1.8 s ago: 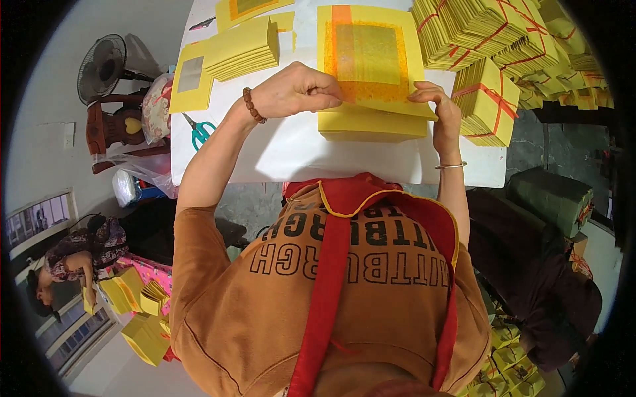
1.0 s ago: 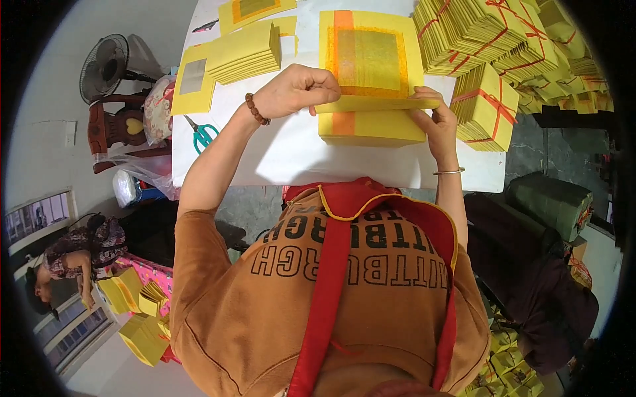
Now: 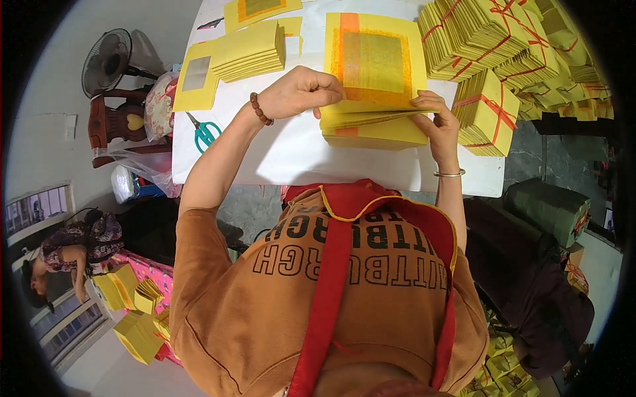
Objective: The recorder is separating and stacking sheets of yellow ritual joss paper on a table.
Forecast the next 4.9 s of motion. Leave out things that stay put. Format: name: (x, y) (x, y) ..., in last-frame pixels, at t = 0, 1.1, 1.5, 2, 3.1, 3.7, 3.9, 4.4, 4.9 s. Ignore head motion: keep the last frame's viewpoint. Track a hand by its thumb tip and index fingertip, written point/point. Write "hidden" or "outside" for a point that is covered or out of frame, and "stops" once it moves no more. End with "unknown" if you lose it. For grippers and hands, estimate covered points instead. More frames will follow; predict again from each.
yellow joss paper sheaf: (375, 64) (380, 98) (386, 83) (378, 82) (382, 80) (376, 83) (380, 85) (380, 71) (280, 108)
left hand: (339, 96)/(341, 103) (332, 122)/(346, 113) (335, 94)/(332, 92) (329, 97)/(316, 52) (389, 104)/(393, 68) (383, 119)/(391, 75) (381, 124)/(394, 86) (359, 92)/(381, 68) (283, 125)/(289, 104)
right hand: (412, 117)/(415, 105) (414, 135)/(407, 123) (414, 115)/(415, 98) (419, 109)/(419, 98) (419, 104)/(419, 94) (387, 150)/(390, 126) (392, 146)/(392, 123) (457, 119)/(453, 88) (427, 123)/(424, 110)

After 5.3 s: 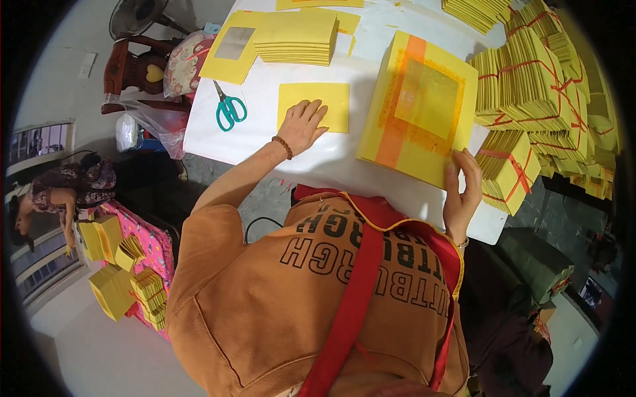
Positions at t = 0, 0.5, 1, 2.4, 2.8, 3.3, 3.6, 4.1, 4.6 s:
yellow joss paper sheaf: (421, 105) (421, 105) (424, 105) (419, 123) (415, 138) (320, 3) outside (373, 24) (417, 141)
yellow joss paper sheaf: hidden hidden hidden hidden (414, 204) (431, 121) (427, 109) (424, 109) (438, 77)
left hand: (324, 129)/(325, 108) (349, 119)/(356, 105) (374, 155)/(384, 143) (362, 129)/(392, 119) (364, 146)/(386, 137) (298, 12)/(308, 3) (284, 4)/outside (327, 45)/(331, 24) (369, 151)/(387, 143)
right hand: (451, 168)/(457, 154) (439, 168)/(444, 154) (448, 163)/(445, 154) (449, 169)/(458, 153) (451, 174)/(456, 157) (462, 158)/(472, 142) (452, 148)/(458, 137) (449, 150)/(462, 137) (440, 182)/(445, 166)

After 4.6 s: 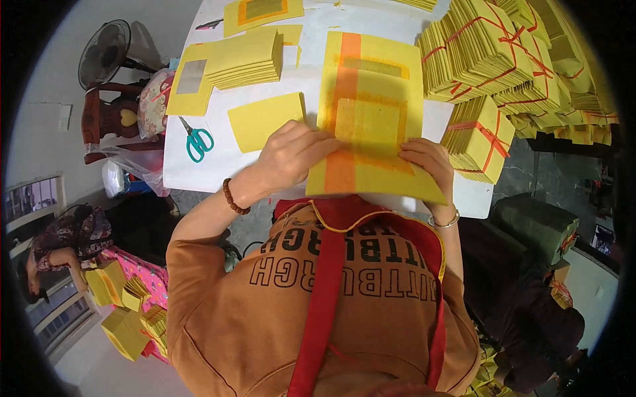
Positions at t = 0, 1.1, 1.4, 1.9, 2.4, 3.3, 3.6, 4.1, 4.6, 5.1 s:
yellow joss paper sheaf: (370, 134) (373, 106) (372, 108) (377, 105) (373, 109) (369, 108) (260, 99) (272, 124) (272, 121) (263, 116)
yellow joss paper sheaf: (374, 66) (374, 66) (374, 66) (374, 66) (374, 66) (374, 66) (374, 66) (374, 66) (374, 66) (371, 101)
left hand: (322, 155)/(336, 143) (334, 102)/(333, 108) (330, 110)/(319, 78) (359, 107)/(377, 83) (378, 147)/(397, 106) (371, 135)/(391, 111) (257, 124)/(263, 95) (276, 142)/(281, 122) (288, 145)/(282, 122) (330, 166)/(336, 136)
right hand: (403, 169)/(406, 152) (410, 131)/(415, 118) (410, 130)/(415, 119) (410, 127)/(414, 117) (404, 145)/(417, 126) (425, 164)/(429, 139) (413, 161)/(413, 144) (404, 161)/(404, 147) (386, 172)/(395, 147) (388, 169)/(395, 144)

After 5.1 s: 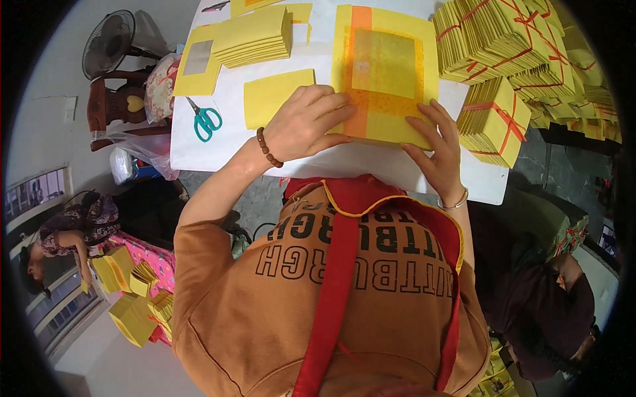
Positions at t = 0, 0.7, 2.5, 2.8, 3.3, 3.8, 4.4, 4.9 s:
left hand: (342, 141)/(349, 108) (341, 115)/(342, 112) (349, 81)/(329, 47) (344, 77)/(334, 45) (340, 81)/(337, 56) (396, 95)/(412, 60) (393, 120)/(406, 77) (393, 114)/(406, 83)
right hand: (403, 146)/(411, 120) (410, 142)/(419, 110) (424, 101)/(432, 79) (422, 99)/(431, 80) (423, 96)/(431, 77) (420, 93)/(428, 77) (394, 135)/(411, 103) (394, 145)/(402, 108)

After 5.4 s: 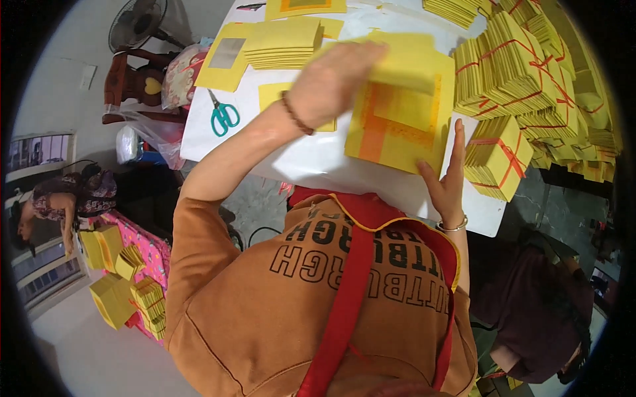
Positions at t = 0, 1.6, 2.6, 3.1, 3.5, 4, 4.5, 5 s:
yellow joss paper sheaf: (383, 63) (295, 98) stops
yellow joss paper sheaf: (402, 111) (402, 111) (402, 111) (408, 97) stops
left hand: (358, 80)/(381, 56) (358, 100)/(353, 70) (368, 130)/(365, 92) (363, 143)/(370, 135) (365, 124)/(364, 123) (366, 122)/(364, 121) (364, 120)/(361, 122) (354, 117)/(379, 98)
right hand: (419, 162)/(453, 127) (407, 171)/(414, 132) (423, 154)/(430, 124) (436, 156)/(426, 132) (460, 157)/(426, 131) (433, 161)/(426, 132) (429, 163)/(427, 131) (431, 139)/(430, 124)

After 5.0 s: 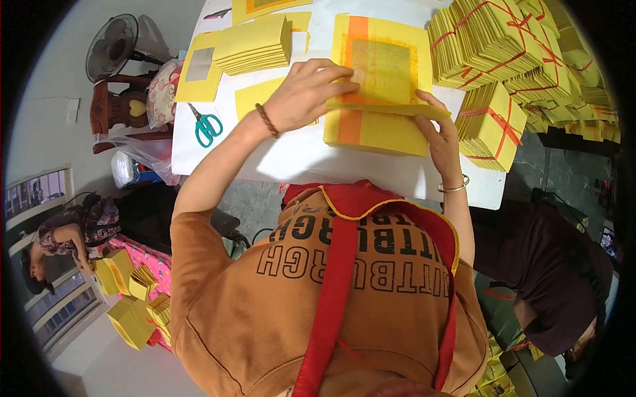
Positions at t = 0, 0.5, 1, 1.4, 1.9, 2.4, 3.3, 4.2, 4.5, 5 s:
yellow joss paper sheaf: (383, 75) (380, 106) (379, 80) (378, 82) (381, 80) (375, 82) (267, 54) (279, 107) stops
left hand: (333, 107)/(355, 84) (332, 126)/(348, 117) (343, 78)/(335, 67) (344, 77)/(322, 52) (389, 115)/(401, 81) (382, 131)/(394, 87) (259, 83)/(273, 51) (290, 130)/(287, 102) (291, 129)/(290, 101) (295, 106)/(292, 86)
right hand: (416, 118)/(414, 102) (417, 144)/(414, 130) (417, 98)/(429, 80) (417, 94)/(427, 80) (418, 95)/(424, 84) (383, 145)/(391, 108) (462, 124)/(456, 110) (445, 123)/(443, 111) (430, 121)/(431, 103) (411, 127)/(412, 110)

